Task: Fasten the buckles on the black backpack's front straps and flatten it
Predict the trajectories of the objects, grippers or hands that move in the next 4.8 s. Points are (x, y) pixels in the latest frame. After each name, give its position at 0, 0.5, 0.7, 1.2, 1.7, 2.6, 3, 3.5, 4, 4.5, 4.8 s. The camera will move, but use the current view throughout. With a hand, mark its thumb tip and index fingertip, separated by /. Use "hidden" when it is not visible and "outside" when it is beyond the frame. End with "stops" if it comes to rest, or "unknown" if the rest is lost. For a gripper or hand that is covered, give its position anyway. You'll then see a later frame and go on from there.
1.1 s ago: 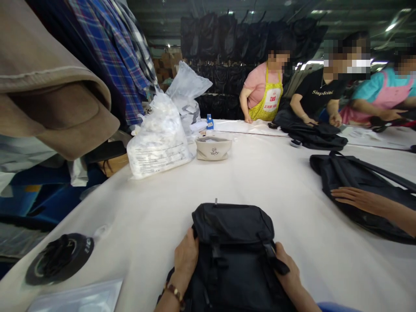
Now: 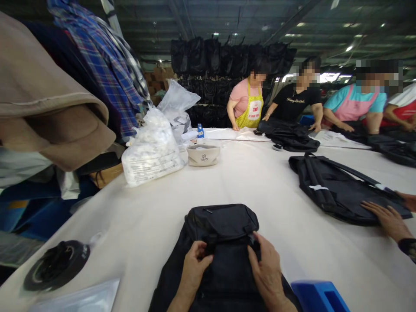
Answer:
black backpack with buckled flap: (226, 264) (223, 269) (226, 269) (224, 266) (224, 263) (219, 269) (211, 271) (208, 267) (206, 261) stops
left hand: (210, 254)/(206, 246) (212, 259)/(204, 257) (211, 264)/(207, 254) (209, 271)/(208, 254) (212, 261)/(213, 253) (211, 267)/(207, 252) (196, 281)/(196, 261) (194, 280)/(193, 266) (193, 282)/(190, 265) stops
right hand: (248, 246)/(252, 235) (220, 261)/(219, 250) (218, 259)/(214, 251) (211, 256)/(206, 255) (214, 255)/(210, 254) (217, 252)/(198, 248) (202, 262)/(196, 260) (203, 261)/(197, 262) stops

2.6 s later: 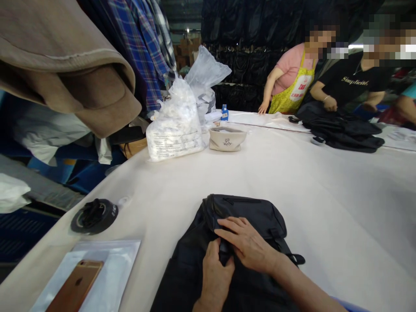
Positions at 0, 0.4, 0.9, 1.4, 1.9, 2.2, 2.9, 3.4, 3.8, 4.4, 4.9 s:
black backpack with buckled flap: (237, 262) (227, 260) (223, 255) (222, 248) (221, 245) (221, 245) (222, 247) (223, 247) (222, 250) (220, 248) (221, 245)
left hand: (227, 256)/(224, 240) (211, 264)/(212, 245) (209, 263)/(208, 250) (208, 264)/(205, 247) (207, 265)/(202, 248) (207, 266)/(203, 247) (214, 263)/(211, 255) (209, 266)/(211, 254) (209, 266)/(212, 252) (219, 263)/(217, 256) (220, 263)/(220, 251)
right hand: (237, 244)/(216, 235) (219, 249)/(212, 245) (218, 247)/(212, 247) (217, 247)/(210, 248) (216, 246)/(210, 246) (216, 245)/(210, 247) (216, 248)/(213, 250) (220, 248)/(215, 250) (223, 248)/(217, 250) (227, 245)/(222, 248) (222, 249)/(222, 250)

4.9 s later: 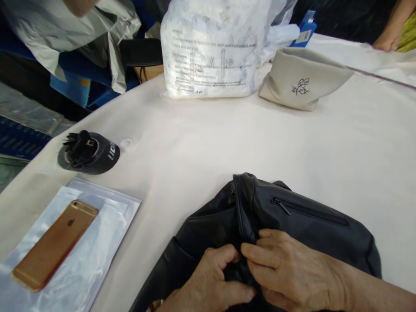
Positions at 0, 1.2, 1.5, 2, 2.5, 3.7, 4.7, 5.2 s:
black backpack with buckled flap: (255, 267) (257, 270) outside outside outside outside outside outside
left hand: (251, 301)/(251, 275) outside/(244, 271) (249, 285)/(270, 288) (251, 284)/(253, 252) (248, 271)/(238, 251) (238, 277)/(231, 271) (229, 284)/(231, 284) (233, 282)/(230, 298)
right hand: (259, 280)/(256, 279) (270, 260)/(245, 241) (273, 291)/(271, 293) (347, 299)/(330, 294) (296, 219)/(290, 221) (323, 251)/(304, 243) (295, 237)/(286, 235) (296, 244)/(290, 246)

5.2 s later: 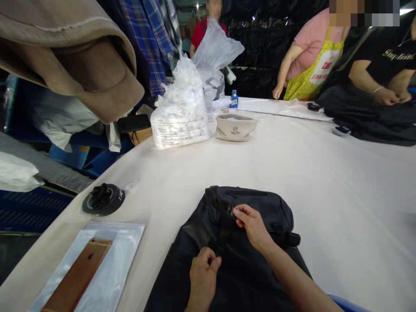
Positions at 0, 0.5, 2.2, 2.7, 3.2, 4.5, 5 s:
black backpack with buckled flap: (235, 258) (236, 260) hidden hidden (238, 250) hidden hidden
left hand: (216, 257)/(215, 266) (213, 271)/(208, 273) unknown

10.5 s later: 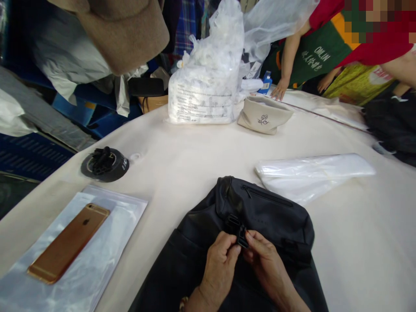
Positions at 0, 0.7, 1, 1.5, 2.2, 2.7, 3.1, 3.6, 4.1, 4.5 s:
left hand: (237, 245)/(242, 246) (240, 252)/(237, 238) (239, 253)/(236, 236) (238, 250)/(235, 234) (234, 252)/(231, 238) (232, 252)/(229, 239) (233, 251)/(231, 237) (235, 248)/(233, 234) (224, 246)/(226, 221) (236, 236)/(233, 237)
right hand: (248, 234)/(247, 240) (244, 235)/(244, 225) (242, 241)/(242, 226) (242, 237)/(239, 228) (239, 238)/(239, 234) (241, 231)/(239, 232) (238, 237)/(236, 235) (238, 244)/(240, 242) (245, 224)/(243, 229) (245, 220)/(244, 227)

